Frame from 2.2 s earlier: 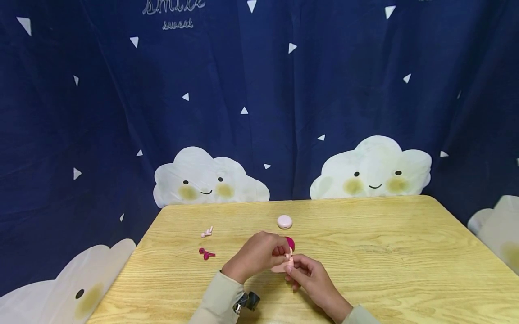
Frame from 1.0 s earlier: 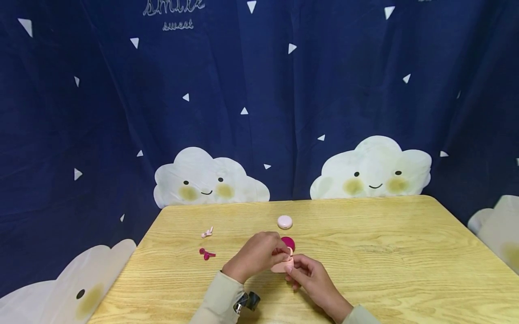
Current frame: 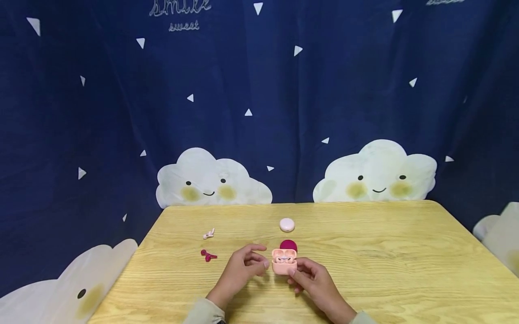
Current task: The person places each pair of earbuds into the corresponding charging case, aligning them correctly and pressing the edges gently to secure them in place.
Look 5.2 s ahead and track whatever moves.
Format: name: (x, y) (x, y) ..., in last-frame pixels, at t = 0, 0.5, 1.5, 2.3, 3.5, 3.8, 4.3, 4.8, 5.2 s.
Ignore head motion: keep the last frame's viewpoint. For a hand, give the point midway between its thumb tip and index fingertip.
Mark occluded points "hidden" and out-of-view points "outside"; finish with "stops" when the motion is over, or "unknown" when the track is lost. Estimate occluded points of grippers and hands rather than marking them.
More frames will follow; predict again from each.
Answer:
peach-pink rectangular charging case: (285, 264) (283, 265) (282, 267) (282, 267) (282, 268) (282, 269) (282, 271) (283, 273) (285, 278)
left hand: (270, 254) (275, 263) (276, 261) (276, 261) (276, 264) (276, 264) (277, 265) (279, 269) (281, 276)
right hand: (290, 267) (290, 268) (292, 260) (292, 260) (291, 263) (290, 263) (289, 266) (287, 272) (289, 278)

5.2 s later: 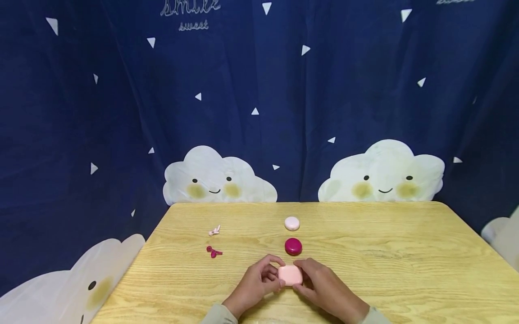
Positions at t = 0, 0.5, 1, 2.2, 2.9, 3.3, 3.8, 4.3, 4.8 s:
peach-pink rectangular charging case: (290, 275) (292, 279) (293, 284) stops
left hand: (286, 274) (289, 279) (289, 285) (289, 283) (284, 272) (283, 256) (287, 241) stops
right hand: (294, 275) (297, 280) (298, 284) (298, 282) (302, 273) (307, 252) (303, 244) (302, 242) (296, 243)

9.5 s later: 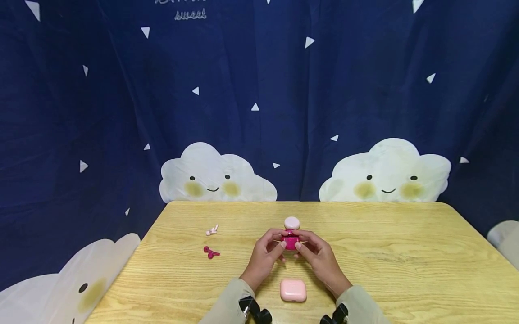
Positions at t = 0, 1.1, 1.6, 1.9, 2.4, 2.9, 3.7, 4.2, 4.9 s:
left hand: (289, 238) (289, 236) (288, 235) (288, 235) (288, 235) (288, 235) (288, 237) (289, 237) (271, 224)

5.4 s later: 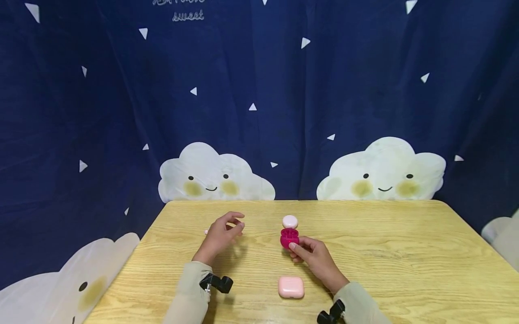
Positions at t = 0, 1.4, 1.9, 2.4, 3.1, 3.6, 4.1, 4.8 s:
magenta earbud: (212, 253) (212, 253) (215, 252) (214, 252) (216, 251) (219, 246) (223, 238) (229, 231)
left hand: (247, 220) (213, 248) (213, 252) (213, 253) (215, 253) (219, 248) (224, 242) (233, 234)

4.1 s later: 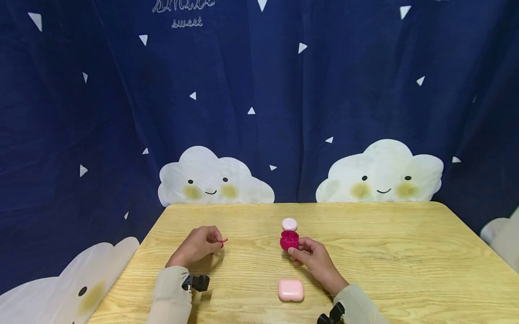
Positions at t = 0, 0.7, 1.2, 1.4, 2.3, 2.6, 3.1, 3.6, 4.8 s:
magenta earbud: (222, 241) (228, 234) (242, 235) (247, 239) (274, 229) (281, 229) (283, 232) (284, 234) (284, 237)
left hand: (224, 245) (232, 236) (244, 236) (250, 239) (278, 227) (283, 229) (285, 230) (285, 233) (285, 238)

